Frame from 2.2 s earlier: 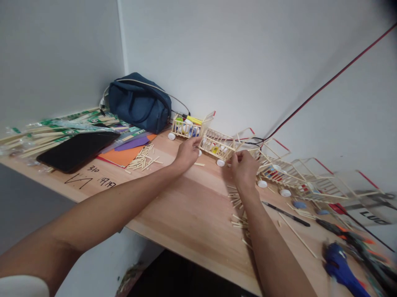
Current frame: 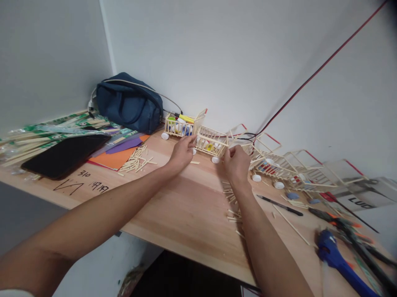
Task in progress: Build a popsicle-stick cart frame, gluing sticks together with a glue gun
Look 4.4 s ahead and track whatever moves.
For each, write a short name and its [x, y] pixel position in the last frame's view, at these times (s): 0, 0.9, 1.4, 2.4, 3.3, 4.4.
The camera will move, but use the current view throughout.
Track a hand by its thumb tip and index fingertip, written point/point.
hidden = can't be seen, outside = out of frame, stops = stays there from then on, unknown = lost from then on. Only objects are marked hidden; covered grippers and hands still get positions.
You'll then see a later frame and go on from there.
wooden stick cart frame: [210, 144] [212, 144] [213, 146] [217, 147] [218, 146] [240, 160]
left hand: [190, 150]/[198, 137] [192, 149]/[201, 137] [194, 153]/[203, 138] [199, 157]/[207, 142] [201, 158]/[209, 142] [238, 186]/[231, 179]
right hand: [229, 150]/[227, 155] [227, 153]/[225, 154] [227, 155]/[225, 155] [232, 154]/[229, 156] [233, 153]/[230, 155] [251, 174]/[252, 181]

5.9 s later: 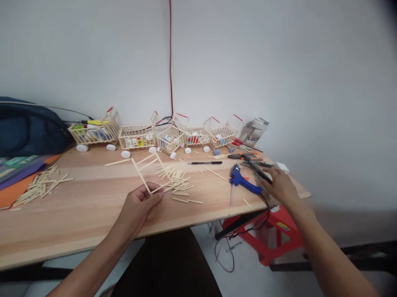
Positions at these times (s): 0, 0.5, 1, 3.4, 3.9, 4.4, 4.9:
wooden stick cart frame: [150, 172] [153, 172] [154, 171] [182, 175] [184, 175] [189, 176] [197, 181]
black cutting pliers: [258, 170] [256, 175] [253, 182] [220, 221] [221, 220] [222, 221] [226, 228]
left hand: [166, 192]/[161, 192] [166, 192]/[161, 193] [165, 192]/[160, 192] [187, 203]/[182, 202] [190, 203]/[184, 201] [192, 204]/[186, 203] [195, 205]/[191, 205]

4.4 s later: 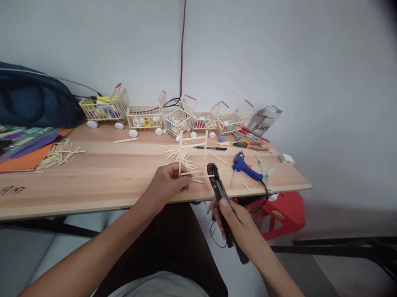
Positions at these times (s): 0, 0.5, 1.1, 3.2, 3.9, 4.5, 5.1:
wooden stick cart frame: [193, 154] [200, 160] [216, 177] [222, 181] [219, 179] [219, 182] [217, 177]
black cutting pliers: [221, 198] [224, 204] [233, 211] hidden [236, 218] stops
left hand: [194, 179]/[188, 178] [197, 181]/[193, 180] [206, 191]/[203, 192] [205, 195]/[202, 197] [209, 193]/[205, 194] stops
right hand: [220, 198]/[210, 210] [222, 202]/[217, 219] [233, 212]/[225, 234] unknown

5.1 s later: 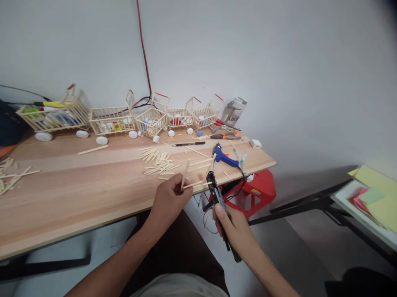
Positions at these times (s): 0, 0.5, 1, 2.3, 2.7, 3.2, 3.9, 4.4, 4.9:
wooden stick cart frame: [197, 172] [201, 176] [202, 178] [141, 150] [119, 156] [113, 162] [134, 158] [131, 148] [125, 155]
black cutting pliers: [219, 203] [221, 203] [221, 202] [246, 149] stops
left hand: [191, 189]/[189, 191] [195, 191]/[192, 193] [195, 191]/[193, 193] [153, 171]/[149, 171] [131, 175]/[128, 174] [124, 177]/[121, 179] [132, 169]/[131, 175] [127, 160]/[126, 162] [120, 161]/[120, 163]
right hand: [216, 204]/[216, 223] [216, 208]/[218, 226] [217, 207]/[220, 226] [241, 154]/[254, 150] [242, 141]/[243, 139] [168, 159]/[167, 161] [154, 144]/[157, 147] [151, 141]/[157, 144] [153, 144]/[156, 147]

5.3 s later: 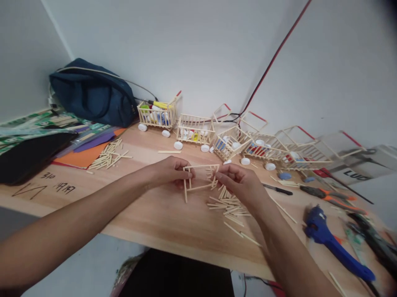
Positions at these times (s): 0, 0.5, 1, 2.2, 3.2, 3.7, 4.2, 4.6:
wooden stick cart frame: [200, 178] [195, 177] [196, 177] [201, 175] [198, 180] [199, 179] [214, 171] [215, 169]
short wooden stick: [216, 174] [197, 176] [194, 177] [194, 176] [193, 181] [194, 178] [190, 175] [190, 174]
left hand: [198, 178]/[195, 179] [195, 177]/[195, 175] [196, 176]/[194, 174] [195, 167]/[192, 171] [198, 173]/[192, 176] [196, 169]/[192, 170] [189, 175]/[187, 177] [185, 172]/[185, 176]
right hand: [214, 173]/[215, 176] [195, 174]/[197, 180] [195, 174]/[195, 179] [231, 157]/[229, 164] [214, 169]/[217, 175] [215, 167]/[218, 175] [233, 164]/[231, 169] [236, 161]/[234, 167]

